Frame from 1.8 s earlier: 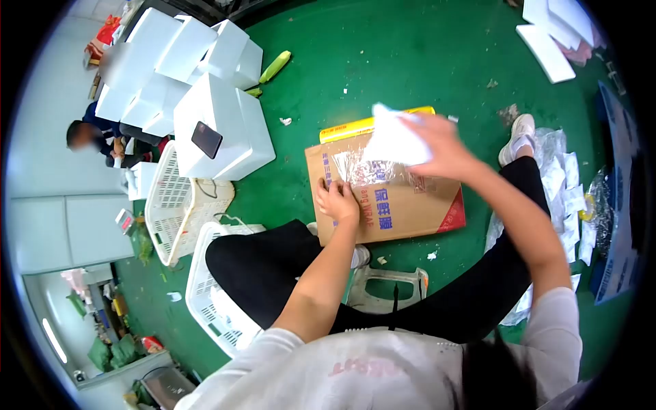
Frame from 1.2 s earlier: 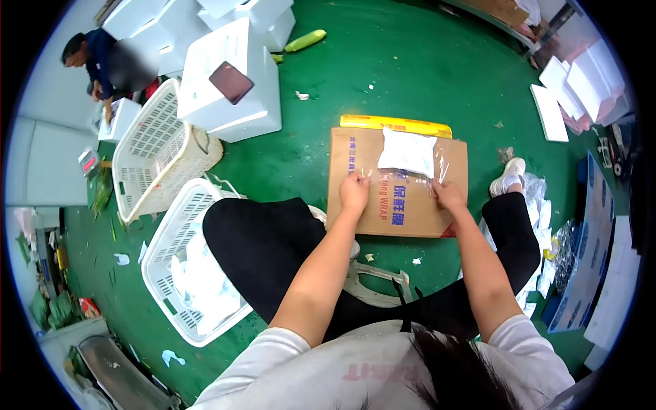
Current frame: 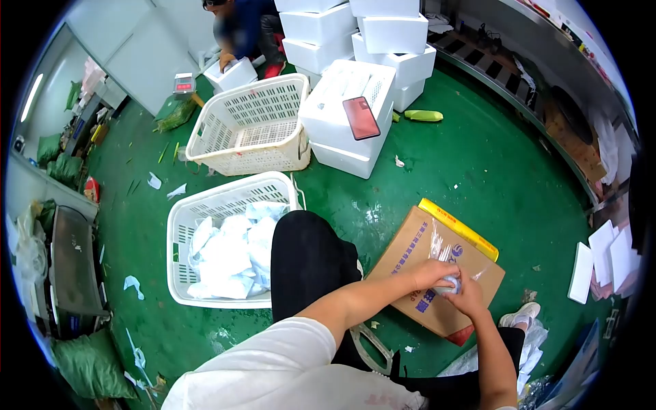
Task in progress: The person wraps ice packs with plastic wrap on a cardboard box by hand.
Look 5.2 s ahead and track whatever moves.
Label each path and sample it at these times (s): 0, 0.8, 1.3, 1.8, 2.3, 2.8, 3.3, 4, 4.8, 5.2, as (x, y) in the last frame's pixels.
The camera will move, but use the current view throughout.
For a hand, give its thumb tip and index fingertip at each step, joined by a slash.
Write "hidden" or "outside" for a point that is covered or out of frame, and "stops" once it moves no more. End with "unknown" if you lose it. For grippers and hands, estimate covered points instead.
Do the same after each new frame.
white ice pack: (447, 284) (440, 273) (438, 291) (406, 349) (432, 374) (435, 355) (375, 324) hidden hidden hidden
white ice pack: hidden hidden hidden hidden hidden hidden hidden hidden outside (538, 347)
left hand: (451, 286)/(458, 275) (445, 255)/(443, 253) (451, 274)/(462, 268) (449, 275)/(461, 270) (455, 281)/(461, 269) (429, 330)/(432, 341) (348, 331)/(367, 302) (416, 227)/(420, 215) (453, 297)/(465, 281) (452, 309)/(467, 292)
right hand: (447, 296)/(457, 267) (441, 288)/(446, 257) (433, 278)/(429, 272) (414, 341)/(404, 347) (439, 363)/(425, 358) (511, 343)/(507, 326) (451, 349)/(473, 303) (503, 397)/(506, 391) outside (535, 357)/(539, 352)

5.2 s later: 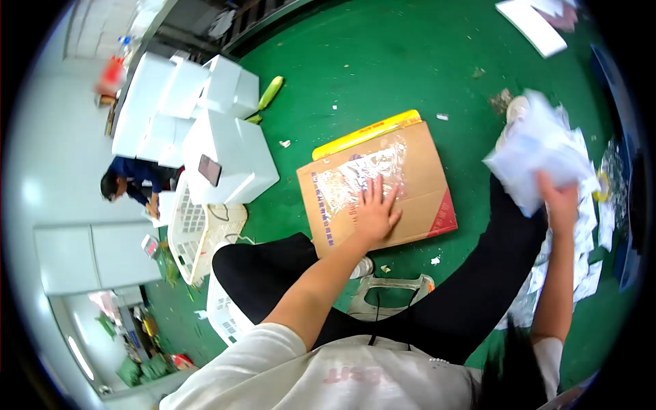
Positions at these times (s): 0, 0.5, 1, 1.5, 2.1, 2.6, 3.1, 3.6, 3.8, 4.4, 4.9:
white ice pack: (537, 152) (353, 174) (354, 174) (358, 217) (350, 219) (363, 195) (346, 207) (369, 291) (376, 288) (347, 293) hidden
left hand: (399, 210)/(395, 184) (327, 218)/(313, 215) (314, 217)/(316, 220) (338, 205)/(341, 208) (336, 206)/(341, 203) (351, 164)/(353, 170) (362, 176)/(369, 165) (365, 183)/(373, 169) (362, 184)/(363, 166) (332, 266)/(356, 263) (261, 299)/(273, 288)
right hand: (537, 173)/(541, 160) (356, 193)/(340, 166) (409, 191)/(412, 201) (361, 206)/(362, 194) (363, 229)/(355, 203) (358, 216)/(337, 192) (339, 216)/(335, 199) (362, 292)/(376, 291) (379, 273)/(380, 283) (339, 299)/(347, 261) (404, 314)/(416, 279)

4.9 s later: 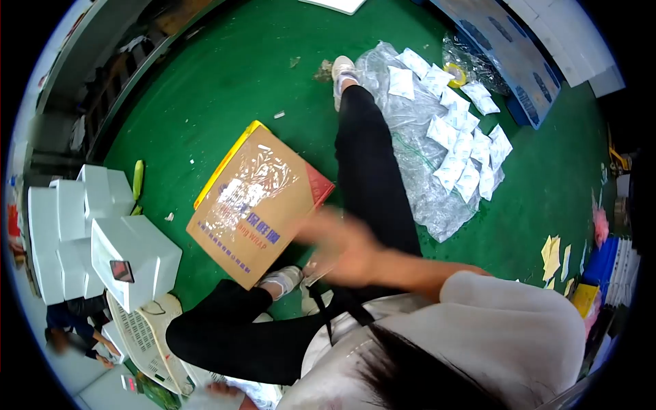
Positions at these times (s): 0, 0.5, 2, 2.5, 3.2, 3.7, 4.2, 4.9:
white ice pack: hidden hidden (232, 196) (235, 215) (256, 221) (238, 220) (247, 229) (321, 260)
left hand: (220, 348)/(223, 333) (156, 392)/(151, 391) (226, 246)/(229, 249) (244, 225)/(241, 223) (242, 207)/(243, 204) (232, 187)/(231, 191) (249, 200)/(241, 181) (230, 222)/(219, 216)
right hand: (308, 260)/(298, 227) (440, 170)/(458, 170) (291, 180)/(304, 181) (254, 228)/(239, 216) (249, 217)/(229, 211) (245, 215)/(224, 206) (239, 235)/(248, 227) (325, 250)/(326, 249)

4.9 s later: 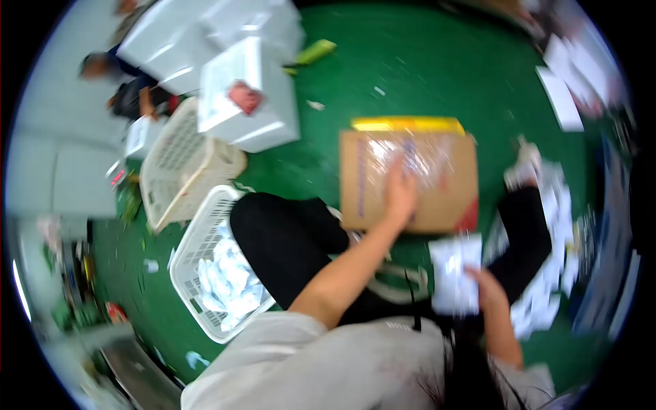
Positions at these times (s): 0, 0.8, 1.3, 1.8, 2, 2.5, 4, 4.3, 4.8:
white ice pack: hidden (570, 271) (570, 271) (570, 271) (570, 271) (569, 268) (522, 243) stops
white ice pack: hidden (564, 232) (564, 232) (564, 232) (564, 232) (564, 232) (555, 242) (529, 263) (524, 267)
white ice pack: hidden (548, 269) (548, 269) (548, 269) (535, 267) (533, 250) stops
left hand: (413, 176)/(404, 161) (321, 273)/(334, 251) (316, 197)/(309, 184) (485, 181)/(490, 169) (517, 196)/(524, 199) (516, 220)/(530, 204) (499, 208)/(512, 194) (501, 211)/(514, 194) (497, 206)/(513, 193)
right hand: (463, 269)/(453, 267) (540, 281)/(545, 261) (497, 308)/(498, 305) (563, 276)/(566, 279) (546, 268)/(545, 266) (573, 262)/(574, 280) (562, 235)/(566, 244) (536, 257)/(551, 256) (557, 210)/(568, 206)

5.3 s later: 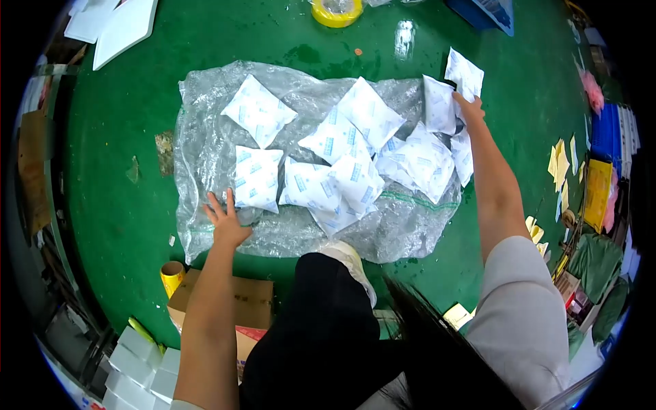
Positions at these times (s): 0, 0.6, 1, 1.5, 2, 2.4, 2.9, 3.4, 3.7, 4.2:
white ice pack: (464, 75) (455, 65) (464, 86) (423, 170) (152, 403) (198, 339) (216, 318) (216, 318) (206, 328) (204, 324)
brown cardboard box: (231, 318) (231, 318) (231, 318) (228, 326) (224, 333) (223, 340) (220, 345) stops
left hand: (244, 229)/(228, 190) (234, 229)/(217, 209) (302, 304)/(300, 292) (228, 370)/(206, 378) (281, 377)/(257, 376) (226, 382)/(225, 385) (223, 373)/(226, 373) (241, 392)/(246, 389) (219, 398)/(218, 392) (230, 390)/(218, 389)
right hand: (452, 93)/(477, 98) (454, 84)/(467, 51) (456, 99)/(471, 77) (453, 232)/(421, 185) outside (216, 385)/(193, 394) (207, 349)/(198, 339) (242, 350)/(245, 336) (214, 385)/(206, 380) (217, 369)/(208, 379)

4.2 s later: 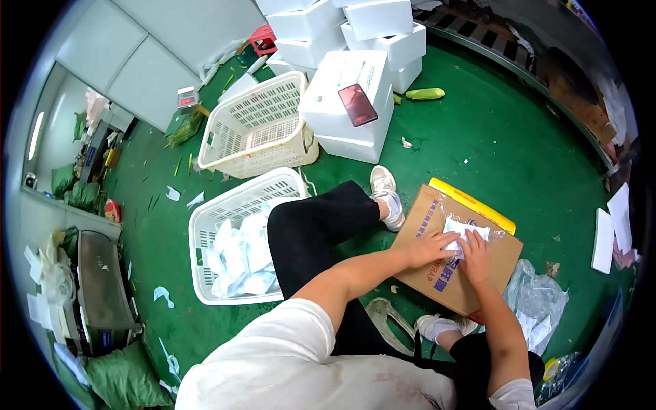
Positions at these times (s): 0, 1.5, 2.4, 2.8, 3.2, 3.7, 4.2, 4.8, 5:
white ice pack: (464, 235) (435, 320) (436, 321) (414, 303) (279, 218) stops
white plastic basket of ice packs: (244, 239) (244, 239) (244, 239) (244, 239) (244, 239) (259, 237) (259, 239) (252, 239) (252, 239)
left hand: (440, 255)/(455, 250) (473, 242)/(485, 235) (427, 317)/(430, 317) (386, 290)/(418, 298) (269, 255)/(276, 255) (251, 295)/(225, 297) (254, 290)/(226, 294) (253, 266)/(221, 262) (275, 278)/(248, 255)
right hand: (464, 257)/(461, 238) (421, 308)/(422, 304) (494, 343)/(502, 314) (394, 332)/(419, 300) (447, 309)/(450, 295) (433, 310)/(434, 298) (426, 306)/(427, 296) stops

